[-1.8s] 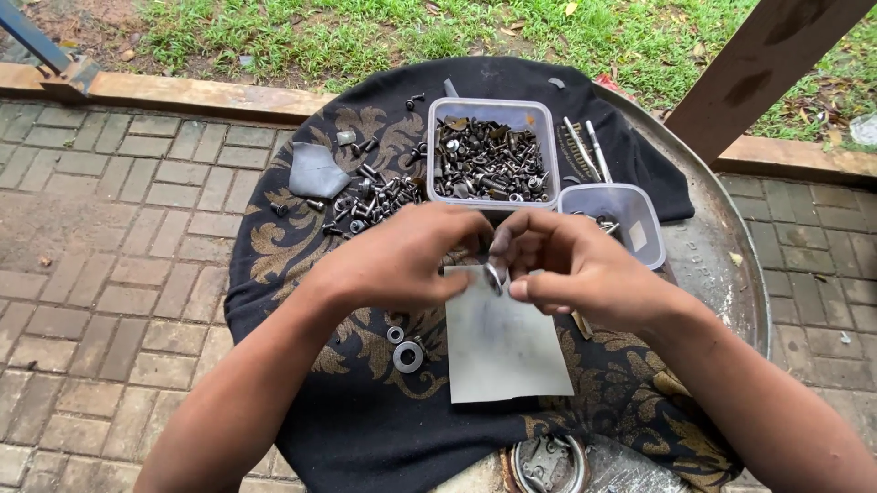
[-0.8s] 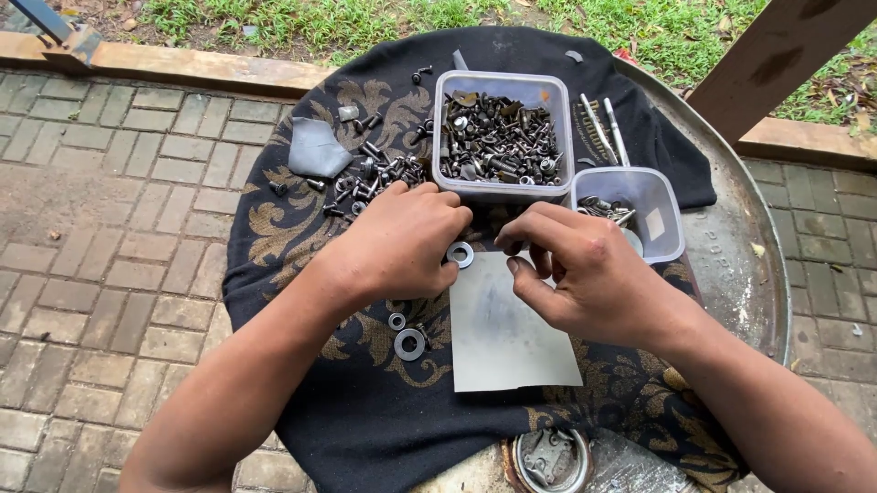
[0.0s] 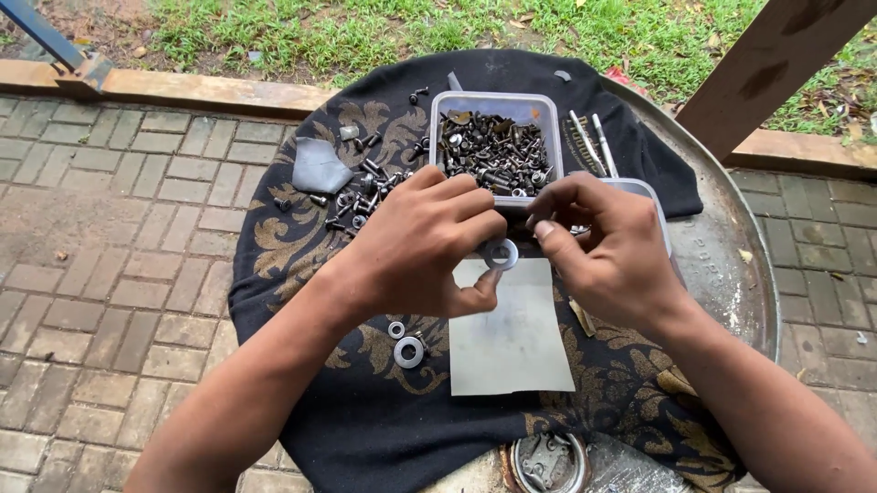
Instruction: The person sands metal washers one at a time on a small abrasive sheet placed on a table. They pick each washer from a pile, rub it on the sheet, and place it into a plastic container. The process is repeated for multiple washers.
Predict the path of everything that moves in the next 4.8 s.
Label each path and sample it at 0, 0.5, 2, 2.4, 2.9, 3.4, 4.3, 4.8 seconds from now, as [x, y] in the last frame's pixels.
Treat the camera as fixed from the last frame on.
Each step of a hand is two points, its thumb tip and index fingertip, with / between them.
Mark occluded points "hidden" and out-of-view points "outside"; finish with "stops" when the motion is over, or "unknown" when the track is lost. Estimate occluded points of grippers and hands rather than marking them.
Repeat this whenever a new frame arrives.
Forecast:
flat metal washer: [502, 253] [528, 273] [502, 320] [502, 320] [498, 354] [498, 336] [498, 304] [500, 304]
left hand: [496, 272]/[484, 240] [530, 289]/[516, 254] [466, 314]/[468, 275] [460, 341]/[473, 272] [459, 348]/[467, 283] [455, 350]/[467, 282] [455, 352]/[473, 275] [456, 352]/[472, 276]
right hand: [545, 224]/[534, 213] [558, 263]/[532, 231] [515, 331]/[497, 313] [515, 334]/[492, 313] [497, 372]/[497, 366] [498, 353]/[483, 345] [505, 328]/[492, 303] [505, 323]/[492, 298]

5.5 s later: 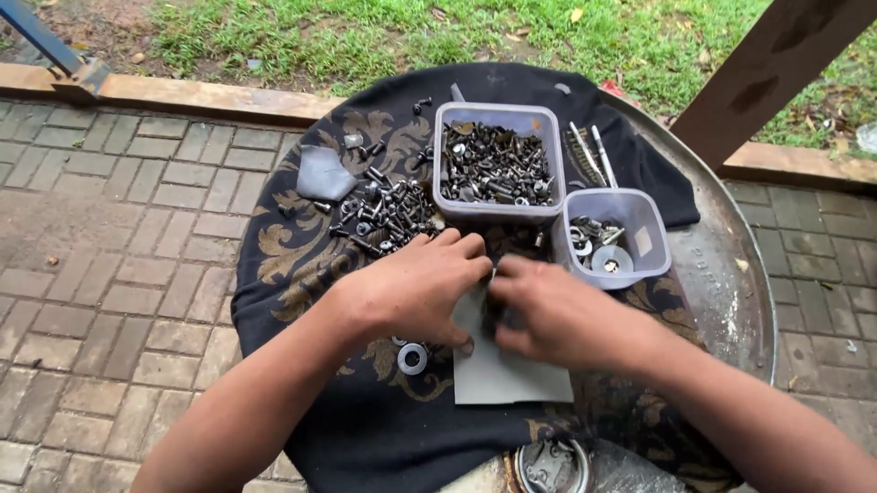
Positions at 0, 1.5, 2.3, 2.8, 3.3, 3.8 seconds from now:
flat metal washer: [499, 316] [507, 332] [508, 310] [509, 308] [508, 309] [504, 320]
left hand: [463, 352]/[476, 284] [463, 334]/[476, 277] stops
right hand: [502, 341]/[492, 312] [505, 346]/[489, 325] [517, 324]/[507, 298] [506, 323]/[515, 308] [506, 320]/[517, 307] [502, 336]/[488, 320]

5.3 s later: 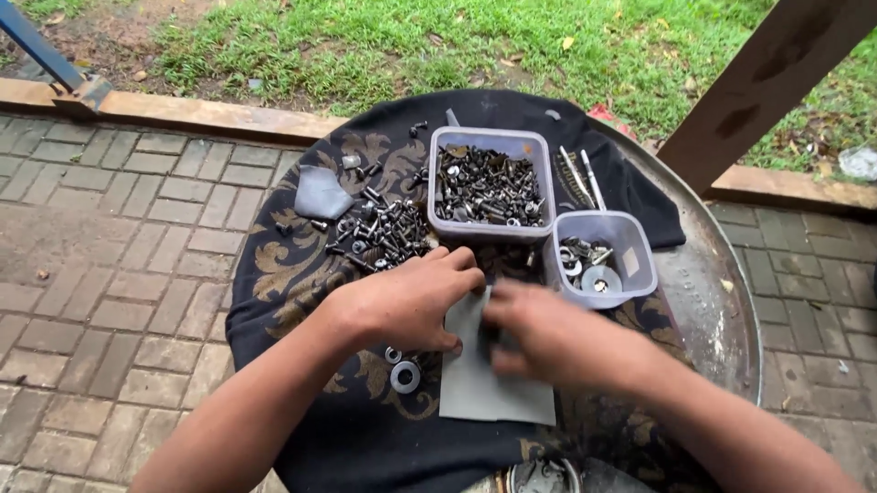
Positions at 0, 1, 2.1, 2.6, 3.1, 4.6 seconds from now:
flat metal washer: [496, 338] [498, 325] [492, 359] [494, 358] [495, 365] hidden
right hand: [494, 359]/[477, 327] [496, 342]/[488, 322] [488, 373]/[471, 360] [494, 371]/[501, 370] [496, 380]/[500, 377] [506, 367]/[501, 362]

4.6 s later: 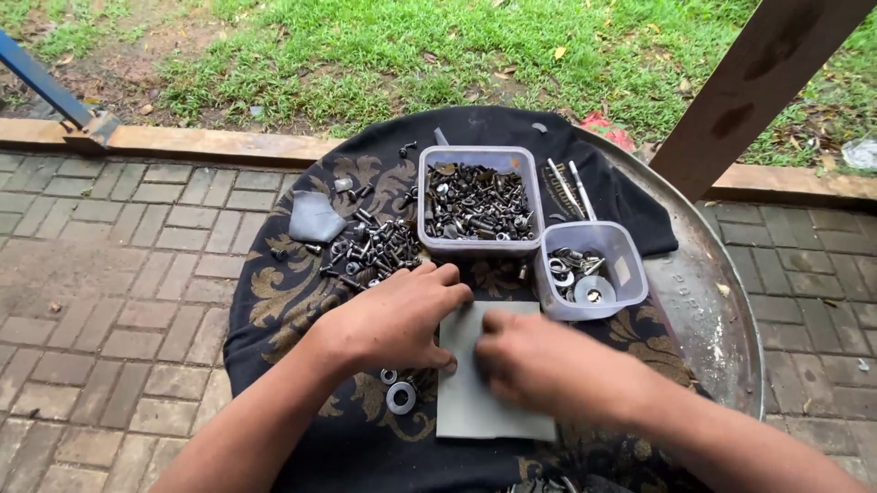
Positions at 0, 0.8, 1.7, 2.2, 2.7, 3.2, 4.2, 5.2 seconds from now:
flat metal washer: hidden [486, 384] [493, 342] [494, 347] [492, 358] [494, 351] [494, 341] [495, 340]
right hand: [499, 383]/[493, 378] [487, 392]/[476, 387] [493, 354]/[505, 347] [493, 358]/[499, 354] [492, 376]/[476, 357] [498, 365]/[482, 345] [486, 355]/[493, 341] [487, 350]/[496, 336]

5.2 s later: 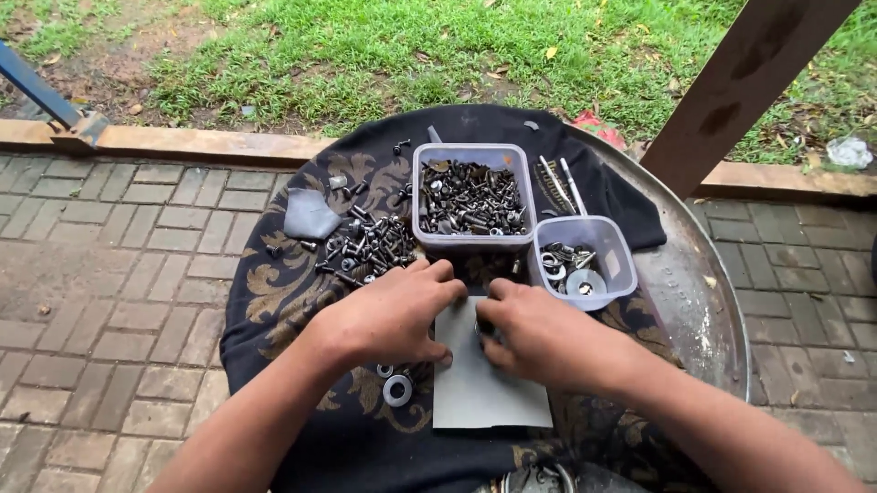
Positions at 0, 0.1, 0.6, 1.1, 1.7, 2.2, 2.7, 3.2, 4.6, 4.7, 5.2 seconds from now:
flat metal washer: [491, 336] [486, 368] [483, 371] [484, 373] [491, 345] [489, 348] [491, 348] [489, 348] [483, 356] [483, 357] [482, 363]
left hand: [447, 366]/[449, 313] [445, 369]/[451, 313] [444, 369]/[448, 316] [445, 369]/[449, 313] [443, 364]/[451, 308] [436, 350]/[447, 306] [439, 347]/[448, 314] [444, 361]/[450, 310] stops
right hand: [482, 345]/[491, 332] [474, 381]/[481, 374] [476, 384]/[481, 375] [470, 390]/[479, 380] [500, 357]/[493, 338] [498, 365]/[488, 342] [484, 361]/[497, 351] [492, 360]/[489, 350] [482, 372]/[467, 360] [491, 366]/[481, 354] [487, 381]/[465, 358]

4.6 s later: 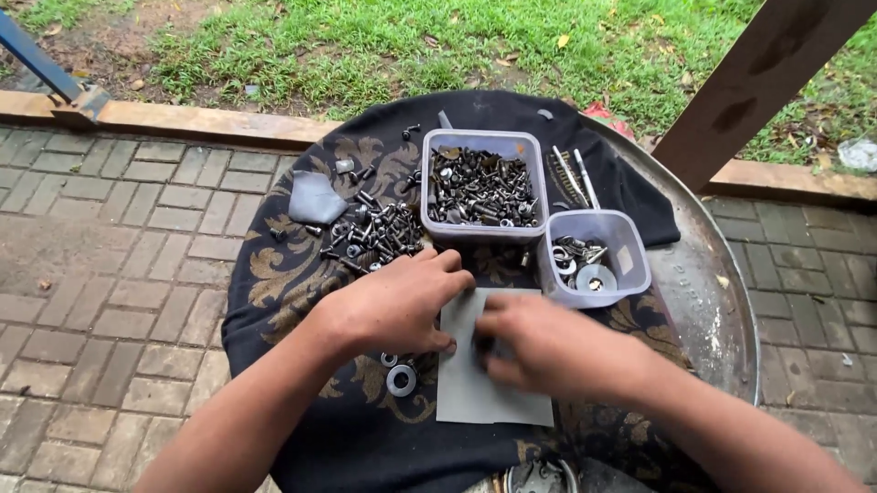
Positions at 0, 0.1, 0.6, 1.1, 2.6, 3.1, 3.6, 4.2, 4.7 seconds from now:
right hand: [489, 365]/[474, 351] [498, 359]/[488, 346] [494, 373]/[472, 349] [487, 381]/[468, 357] [491, 372]/[485, 354] [489, 361]/[496, 348] [484, 374]/[492, 360] [502, 356]/[490, 333] [497, 362]/[486, 337]

